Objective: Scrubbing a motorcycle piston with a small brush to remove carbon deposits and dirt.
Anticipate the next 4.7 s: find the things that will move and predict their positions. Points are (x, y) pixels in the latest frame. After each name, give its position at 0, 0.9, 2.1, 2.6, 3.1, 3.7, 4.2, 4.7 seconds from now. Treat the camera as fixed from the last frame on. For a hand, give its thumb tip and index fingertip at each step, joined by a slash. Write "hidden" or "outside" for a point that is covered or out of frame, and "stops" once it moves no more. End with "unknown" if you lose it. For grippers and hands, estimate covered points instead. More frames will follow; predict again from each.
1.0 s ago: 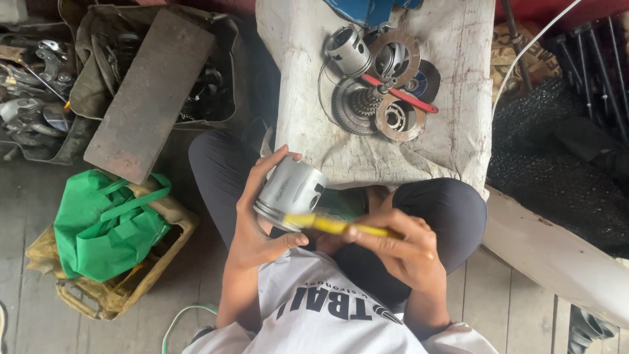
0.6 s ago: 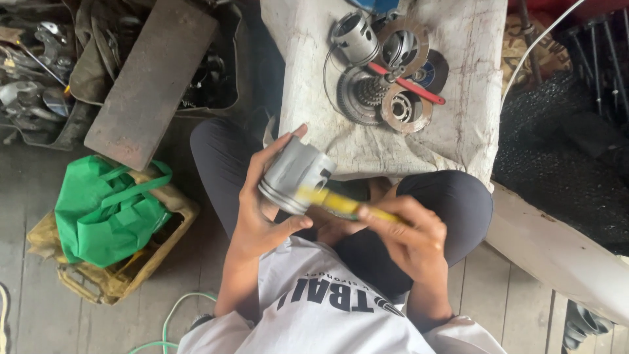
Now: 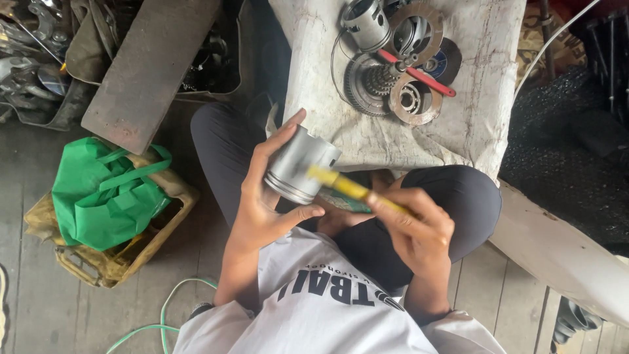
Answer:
silver motorcycle piston: (301, 165) (291, 168) (279, 163) (286, 166) (285, 165) (278, 152) (296, 147) (299, 156)
small yellow brush: (363, 194) (361, 191) (349, 198) (362, 187) (350, 201) (349, 188) (350, 177) (350, 187)
left hand: (331, 209)/(296, 128) (307, 188)/(287, 140) (299, 164)/(274, 150) (304, 165)/(282, 155) (292, 156)/(274, 152) (287, 144)/(291, 166) (259, 149)/(332, 155) (268, 154)/(336, 156)
right hand: (380, 206)/(361, 206) (375, 205)/(366, 197) (372, 204)/(360, 201) (376, 199)/(368, 194) (372, 207)/(358, 203) (374, 196)/(355, 191) (402, 188)/(353, 179) (380, 193)/(347, 188)

